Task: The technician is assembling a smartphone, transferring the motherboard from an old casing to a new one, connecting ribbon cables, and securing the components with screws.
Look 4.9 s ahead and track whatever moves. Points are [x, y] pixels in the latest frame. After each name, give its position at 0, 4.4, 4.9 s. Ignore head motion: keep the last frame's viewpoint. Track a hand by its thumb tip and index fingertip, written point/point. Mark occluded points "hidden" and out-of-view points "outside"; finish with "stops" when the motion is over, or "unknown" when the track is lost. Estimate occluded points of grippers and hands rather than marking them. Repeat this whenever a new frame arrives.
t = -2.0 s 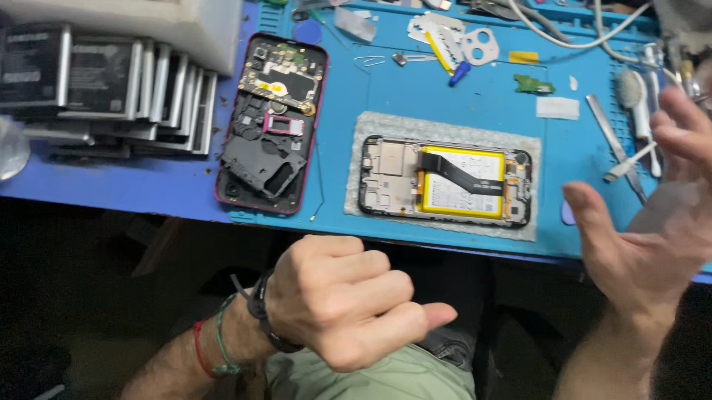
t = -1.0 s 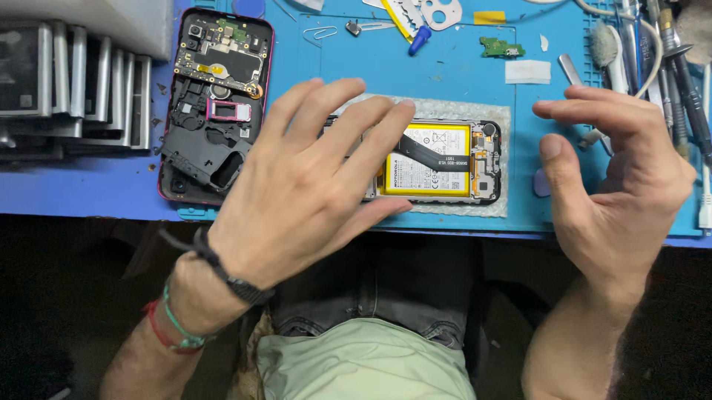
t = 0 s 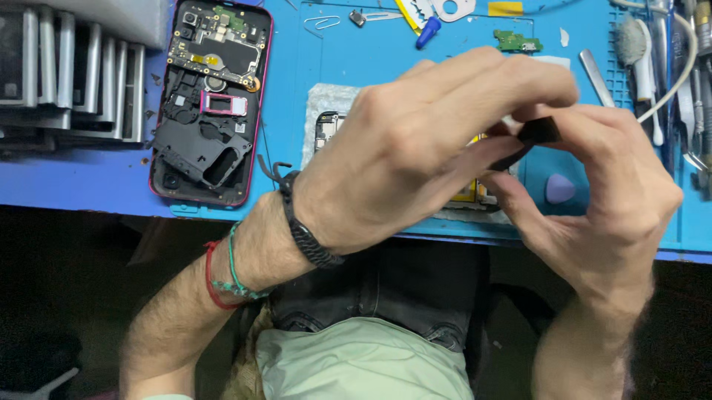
black smartphone motherboard: [217, 42] outside [354, 40]
black ribbon cable: [518, 148] [424, 160] [424, 160]
left hand: [509, 136]/[562, 108] [290, 46]/[276, 29] unknown
right hand: [490, 163]/[544, 118] [534, 144]/[564, 85] [368, 39]/[386, 34]

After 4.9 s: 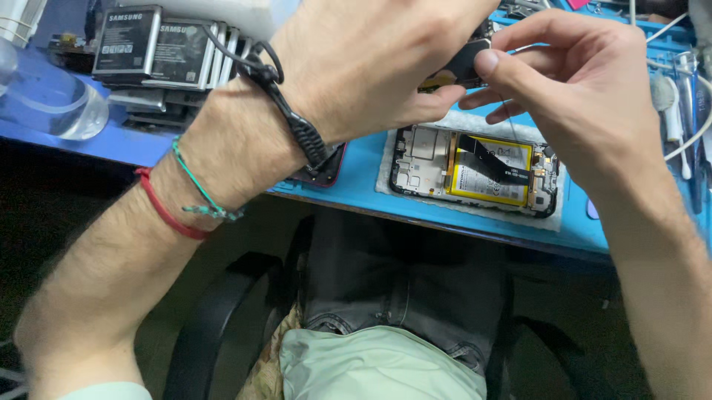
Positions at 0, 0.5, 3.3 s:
black smartphone motherboard: [462, 61] [484, 69] [422, 154]
right hand: [476, 60]/[486, 59] [519, 42]/[515, 35] [620, 198]/[604, 193]

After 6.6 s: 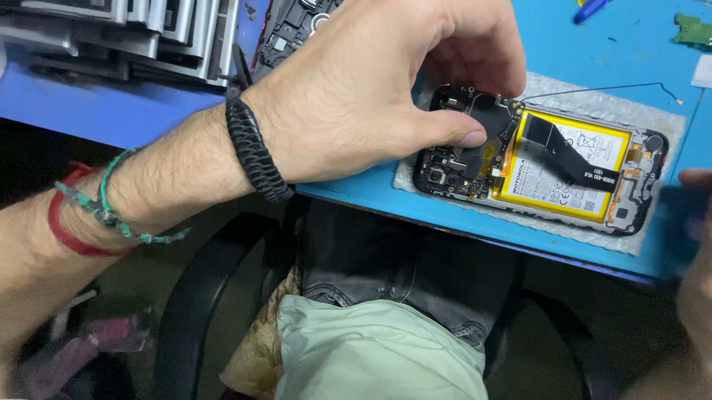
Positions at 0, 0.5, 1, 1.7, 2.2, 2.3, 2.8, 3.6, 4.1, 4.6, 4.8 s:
black smartphone motherboard: [468, 142] [465, 147] [471, 145] [478, 118] [487, 116] [484, 127] [487, 121] [493, 128] [489, 136] stops
left hand: [484, 138]/[507, 96] [479, 169]/[495, 103] [484, 164]/[505, 96] [508, 120]/[540, 39] [516, 122]/[573, 4] [513, 135]/[568, 22] [507, 129]/[556, 3] [468, 89]/outside [466, 61]/outside [508, 224]/[513, 42] [485, 200]/[503, 62]

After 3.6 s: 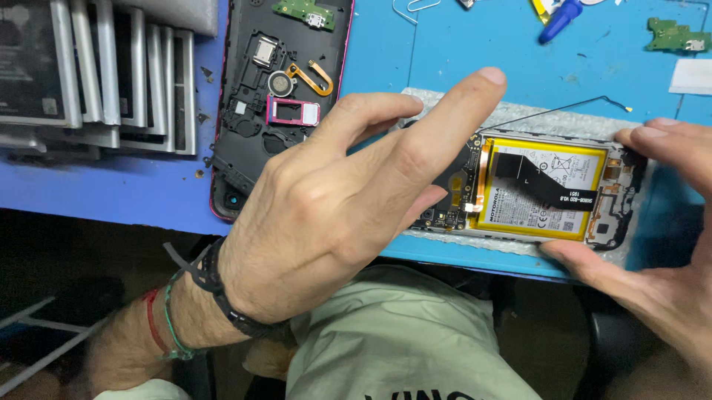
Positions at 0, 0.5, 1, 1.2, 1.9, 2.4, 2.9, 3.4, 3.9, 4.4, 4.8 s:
left hand: [424, 154]/[479, 96] [408, 152]/[426, 93] [473, 281]/[451, 131] [452, 253]/[447, 142] [451, 238]/[454, 134] [451, 240]/[458, 137] [447, 250]/[461, 127] [445, 254]/[463, 142] [443, 252]/[457, 139] [441, 254]/[455, 141] [440, 258]/[474, 139]
right hand: [559, 249]/[649, 134] [560, 258]/[647, 147] [661, 137]/[642, 80] [584, 112]/[567, 90] [601, 150]/[544, 131] [605, 160]/[546, 135] [625, 156]/[549, 132] [644, 156]/[568, 131] [499, 129]/[494, 122] [509, 122]/[508, 112] [571, 139]/[570, 130]

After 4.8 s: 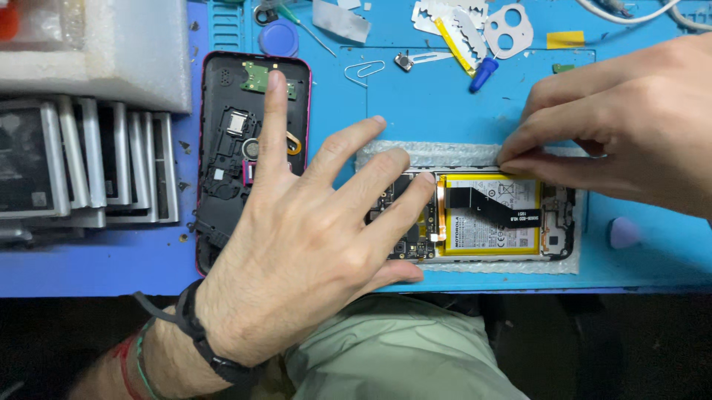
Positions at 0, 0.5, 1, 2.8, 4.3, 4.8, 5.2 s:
left hand: [414, 283]/[422, 177] [417, 279]/[424, 174] [417, 265]/[413, 178] [429, 244]/[415, 244] [425, 261]/[407, 246] [419, 257]/[407, 244] [385, 237]/[380, 245]
right hand: [510, 162]/[508, 154] [555, 170]/[529, 157] [491, 249]/[481, 241] outside unknown

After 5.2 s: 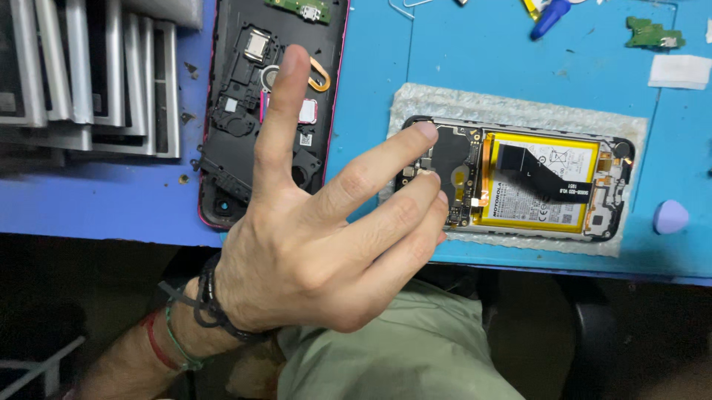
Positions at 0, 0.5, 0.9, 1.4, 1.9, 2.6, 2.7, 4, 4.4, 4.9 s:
dark curved tweezers: hidden [509, 228] [499, 224] [497, 225] [495, 214] [496, 240] [497, 239] [481, 235] stops
left hand: [436, 197]/[421, 209] [424, 209]/[416, 206] [422, 203]/[416, 201] [429, 209]/[415, 209] [438, 216]/[421, 209] [442, 256]/[424, 255] [444, 266]/[441, 250] [439, 253]/[439, 248] [428, 277]/[447, 249] [436, 286]/[449, 242]

